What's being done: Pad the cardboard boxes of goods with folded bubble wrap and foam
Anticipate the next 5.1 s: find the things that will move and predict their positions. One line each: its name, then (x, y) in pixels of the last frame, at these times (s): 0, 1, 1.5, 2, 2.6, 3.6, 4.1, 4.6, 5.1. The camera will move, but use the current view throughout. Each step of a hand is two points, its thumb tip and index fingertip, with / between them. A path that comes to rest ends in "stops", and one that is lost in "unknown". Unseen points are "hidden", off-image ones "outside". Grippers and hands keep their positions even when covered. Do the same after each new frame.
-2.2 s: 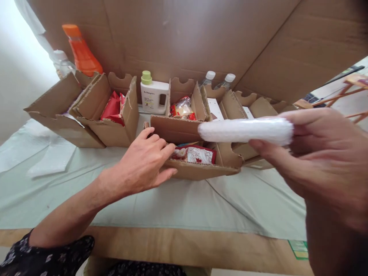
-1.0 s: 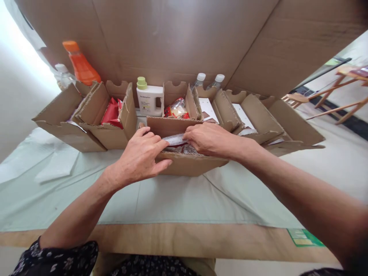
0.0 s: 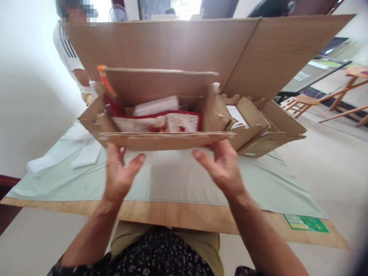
cardboard box with maroon and white pouch: (164, 115) (149, 154) (169, 147) (168, 142) (156, 123) (155, 113) stops
cardboard box with red snack bags: (129, 117) (129, 117) (129, 117) (129, 117) (129, 117) (126, 116) (156, 166) (174, 170) (186, 168)
rolled white bubble wrap: (156, 106) (147, 142) (170, 139) (171, 137) (163, 119) (163, 112) stops
left hand: (143, 156)/(126, 130) (131, 169)/(125, 156) (146, 150)/(139, 137) unknown
right hand: (197, 155)/(201, 136) (170, 174)/(175, 154) (187, 176)/(196, 160) (178, 166)/(180, 165) (169, 150)/(166, 146) (133, 129)/(129, 121) (193, 166)/(187, 162) (189, 199)/(190, 197) (199, 193)/(200, 191)

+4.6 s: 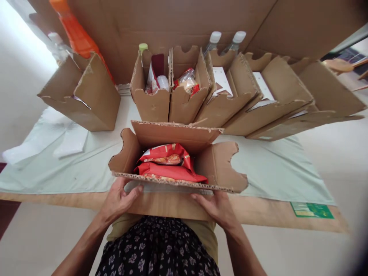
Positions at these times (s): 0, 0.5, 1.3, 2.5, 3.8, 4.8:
cardboard box with red snack bags: (175, 161) (190, 163) (187, 127) stops
small bubble wrap sheet: (71, 141) (71, 141) (71, 141) (146, 198) (180, 174) (172, 184)
left hand: (139, 186)/(131, 189) (153, 184)/(150, 179) (152, 149)/(148, 134) (116, 198)/(120, 197) (163, 191)/(164, 173) (147, 192)/(147, 178)
right hand: (193, 192)/(193, 188) (206, 187)/(207, 184) (205, 155)/(211, 144) (160, 188)/(153, 173) (198, 180)/(199, 167) (162, 218)/(157, 200)

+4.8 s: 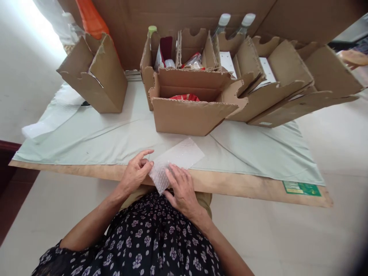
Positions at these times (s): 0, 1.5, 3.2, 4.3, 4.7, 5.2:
cardboard box with red snack bags: (193, 105) (193, 105) (193, 105) (192, 107) (166, 115) (171, 107)
small bubble wrap sheet: (175, 163) (177, 158) (274, 71) (212, 103) (192, 109) (195, 105)
left hand: (155, 162)/(155, 153) (166, 160)/(169, 157) (168, 122)/(175, 97) (169, 125)/(160, 105) (150, 139)/(139, 119) (147, 140)/(136, 115)
right hand: (167, 187)/(163, 170) (183, 171)/(183, 165) (272, 67)/(275, 58) (215, 126)/(219, 119) (193, 141)/(200, 129) (195, 141)/(203, 133)

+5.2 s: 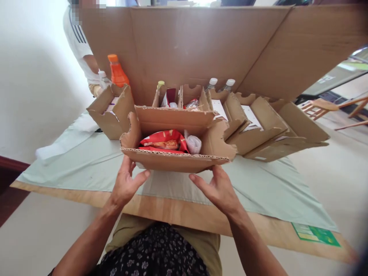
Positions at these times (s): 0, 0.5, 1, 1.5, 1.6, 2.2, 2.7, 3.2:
cardboard box with red snack bags: (174, 143) (148, 151) (142, 148) (147, 141) (148, 136) (136, 122) (139, 113) (139, 113)
small bubble wrap sheet: (193, 143) (172, 151) (163, 151) (160, 149) (158, 149) (142, 130) (145, 116) hidden
left hand: (152, 171)/(143, 147) (130, 171)/(123, 155) (123, 156)/(118, 145) (139, 158)/(132, 146) (136, 151)/(133, 140) (133, 147)/(130, 140) (131, 134)/(130, 130) (106, 126)/(107, 128)
right hand: (195, 175)/(201, 167) (170, 177)/(175, 168) (164, 186)/(168, 166) (166, 162)/(167, 155) (163, 166)/(166, 154) (145, 162)/(153, 143) (149, 162)/(150, 147) (150, 161)/(148, 150)

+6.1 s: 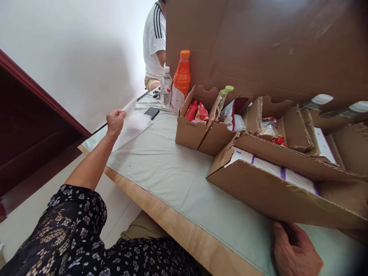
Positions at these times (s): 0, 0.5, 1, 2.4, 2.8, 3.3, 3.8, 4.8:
long bubble wrap sheet: (128, 110) (184, 177) (232, 232) (230, 225) (226, 223) (225, 222) (235, 242) (277, 171)
left hand: (126, 114)/(125, 115) (169, 182)/(167, 180) (195, 219)/(196, 223) (206, 222)/(212, 204) (216, 238)/(222, 216) (193, 197)/(191, 185) (198, 206)/(201, 184) (237, 153)/(234, 150)
right hand: (273, 220)/(278, 219) (252, 256)/(256, 238) (252, 253)/(246, 233) (244, 245)/(246, 227) (230, 231)/(224, 212) (266, 245)/(271, 235) (276, 266)/(283, 243) (327, 196)/(310, 191)

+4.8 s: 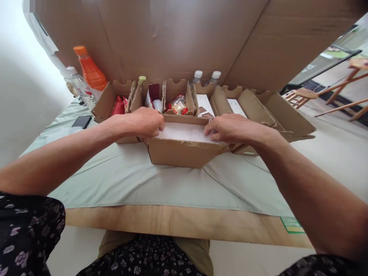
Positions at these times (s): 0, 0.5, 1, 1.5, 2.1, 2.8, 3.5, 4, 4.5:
cardboard box with purple and white packs: (183, 146) (183, 146) (183, 146) (182, 148) (181, 168) (104, 172) (64, 157) (89, 114) (94, 113)
long bubble wrap sheet: (183, 133) (189, 134) (185, 135) (181, 140) (179, 163) (99, 170) (55, 155) (87, 109) (92, 104)
right hand: (212, 136)/(206, 137) (218, 117)/(220, 124) (225, 127)/(220, 130) (208, 155)/(216, 137) (213, 182)/(228, 153) (130, 170)/(135, 144) (108, 158)/(107, 146) (112, 163)/(106, 156) (112, 162)/(107, 158)

